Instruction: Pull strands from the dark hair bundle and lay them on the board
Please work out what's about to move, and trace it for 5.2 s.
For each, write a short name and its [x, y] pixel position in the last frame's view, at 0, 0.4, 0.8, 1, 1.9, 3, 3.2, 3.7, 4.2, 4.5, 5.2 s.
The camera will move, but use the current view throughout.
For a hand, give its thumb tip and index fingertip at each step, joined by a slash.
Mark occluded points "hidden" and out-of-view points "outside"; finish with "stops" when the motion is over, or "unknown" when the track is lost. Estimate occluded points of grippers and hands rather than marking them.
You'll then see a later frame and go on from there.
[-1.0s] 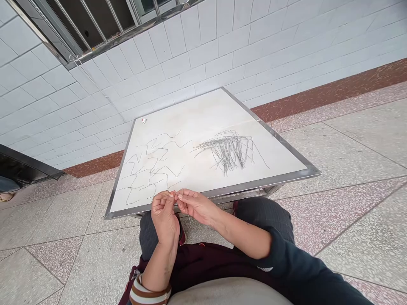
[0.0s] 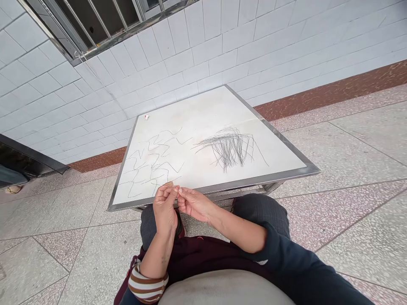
thin dark wire strand: [178, 191] [171, 197] [174, 194] [172, 195] [173, 196] [176, 196] [176, 196] [177, 194] [165, 195] [168, 195] [174, 181]
left hand: [177, 189]/[172, 187] [163, 187]/[157, 183] [170, 189]/[164, 184] [169, 189]/[163, 184] [170, 189]/[165, 183] [174, 193]/[168, 183] [175, 192]/[167, 183] [172, 191]/[167, 180] [151, 184]/[151, 180] [156, 186]/[157, 180] [162, 192]/[164, 187]
right hand: [179, 189]/[179, 196] [176, 202]/[177, 207] [178, 199]/[177, 202] [177, 201]/[175, 201] [177, 201]/[176, 202] [182, 201]/[178, 202] [182, 202]/[175, 203] [183, 203]/[176, 203] [183, 203]/[176, 204] [181, 202]/[176, 202] [184, 191]/[183, 184]

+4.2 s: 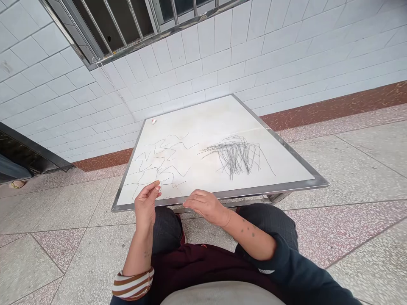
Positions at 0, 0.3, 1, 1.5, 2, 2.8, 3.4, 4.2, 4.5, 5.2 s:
thin dark wire strand: [172, 197] [175, 197] [181, 184] [187, 191] [188, 197] [185, 194] [186, 196] stops
left hand: [159, 186]/[158, 182] [163, 188]/[164, 182] [169, 195]/[171, 189] [179, 202]/[184, 196] [178, 210]/[184, 203] [177, 196]/[181, 191] [179, 193]/[183, 191] [183, 194]/[184, 184] stops
right hand: [190, 207]/[183, 207] [188, 205]/[183, 206] [191, 194]/[189, 188] [192, 192]/[188, 190] [192, 193]/[191, 196] [192, 192]/[190, 192] [188, 197]/[188, 200] [191, 199]/[190, 198] [191, 199]/[189, 201] [187, 200]/[185, 203]

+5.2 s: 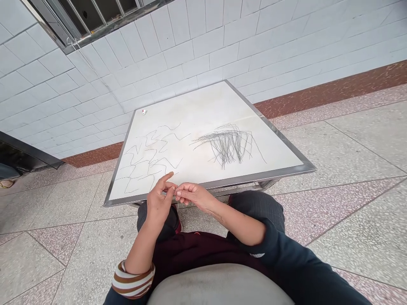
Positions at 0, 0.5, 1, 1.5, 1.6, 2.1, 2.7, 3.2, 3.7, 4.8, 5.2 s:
thin dark wire strand: [176, 190] [179, 192] [181, 194] [184, 195] [183, 195] [185, 174] [183, 150] [182, 145] stops
left hand: [173, 187]/[173, 174] [176, 195]/[171, 184] [182, 200]/[179, 191] [184, 201]/[181, 194] [183, 201]/[181, 194] [177, 191]/[176, 185] [184, 202]/[188, 203] [187, 201]/[190, 202] [193, 202]/[194, 202] [195, 202]/[196, 204] [196, 203]/[198, 204]
right hand: [176, 193]/[176, 195] [183, 184]/[181, 186] [183, 182]/[182, 183] [183, 181]/[182, 183] [183, 182]/[182, 183] [181, 168]/[183, 169] [178, 144]/[179, 144] [178, 142]/[178, 143] [187, 167]/[182, 167] [219, 154]/[219, 157] [221, 147]/[222, 150]

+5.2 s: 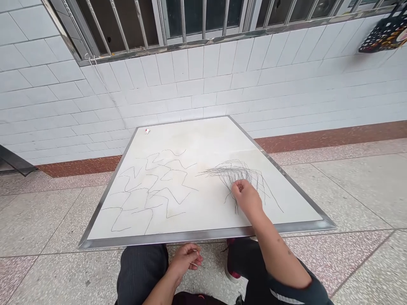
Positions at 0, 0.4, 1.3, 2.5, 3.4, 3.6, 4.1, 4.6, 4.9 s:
thin dark wire strand: [231, 186] [232, 187] [229, 184] [202, 295] outside outside [203, 291] [215, 259] [187, 276]
left hand: [201, 252]/[200, 251] [201, 252]/[200, 251] [207, 258]/[207, 257] [175, 281]/[190, 270] [172, 300]/[179, 277] [171, 300]/[176, 271] [166, 290]/[172, 259] [160, 277]/[166, 255] [184, 286]/[189, 256]
right hand: [234, 185]/[234, 188] [233, 185]/[234, 186] [231, 183]/[226, 181] [190, 266]/[191, 267] [185, 285]/[190, 293] [186, 280]/[190, 287] [192, 261]/[197, 269] [212, 244]/[214, 247] [188, 254]/[190, 257]

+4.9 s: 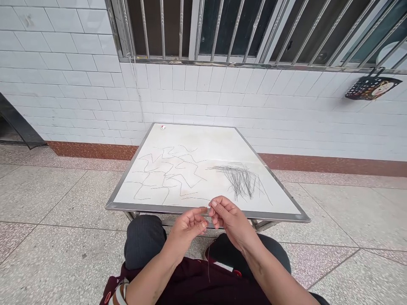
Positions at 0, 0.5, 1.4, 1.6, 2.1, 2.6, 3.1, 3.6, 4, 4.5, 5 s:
thin dark wire strand: [209, 219] [204, 215] [200, 216] [200, 217] [203, 215] [206, 218] [203, 220] [190, 226] [183, 230] stops
left hand: [208, 222]/[208, 211] [203, 222]/[200, 207] [194, 217]/[199, 210] [192, 217]/[194, 208] [195, 219]/[194, 207] [202, 221]/[204, 213] [202, 219]/[198, 205] [185, 211]/[181, 199] [181, 210]/[180, 203] [178, 210]/[180, 207] [178, 209]/[181, 205]
right hand: [213, 203]/[211, 209] [211, 209]/[208, 212] [209, 213]/[206, 211] [208, 214]/[206, 210] [210, 213]/[208, 209] [211, 204]/[207, 201] [209, 205]/[204, 202] [193, 230]/[190, 233] [191, 239]/[186, 239] [189, 245]/[183, 244] [192, 246]/[186, 245]

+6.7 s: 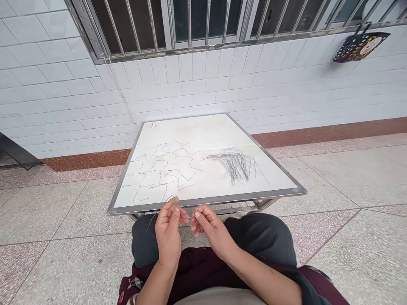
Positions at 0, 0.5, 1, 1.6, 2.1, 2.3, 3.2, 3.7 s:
left hand: [177, 208]/[176, 200] [184, 207]/[183, 198] [189, 209]/[187, 198] [187, 208]/[183, 197] [189, 211]/[182, 197] [188, 211]/[181, 197] [187, 207]/[179, 196] [191, 210]/[184, 195]
right hand: [196, 212]/[195, 219] [199, 211]/[197, 216] [201, 207]/[198, 212] [200, 211]/[200, 213] [200, 213]/[201, 214] [197, 218]/[201, 215] [196, 219]/[199, 219] [198, 216]/[202, 215]

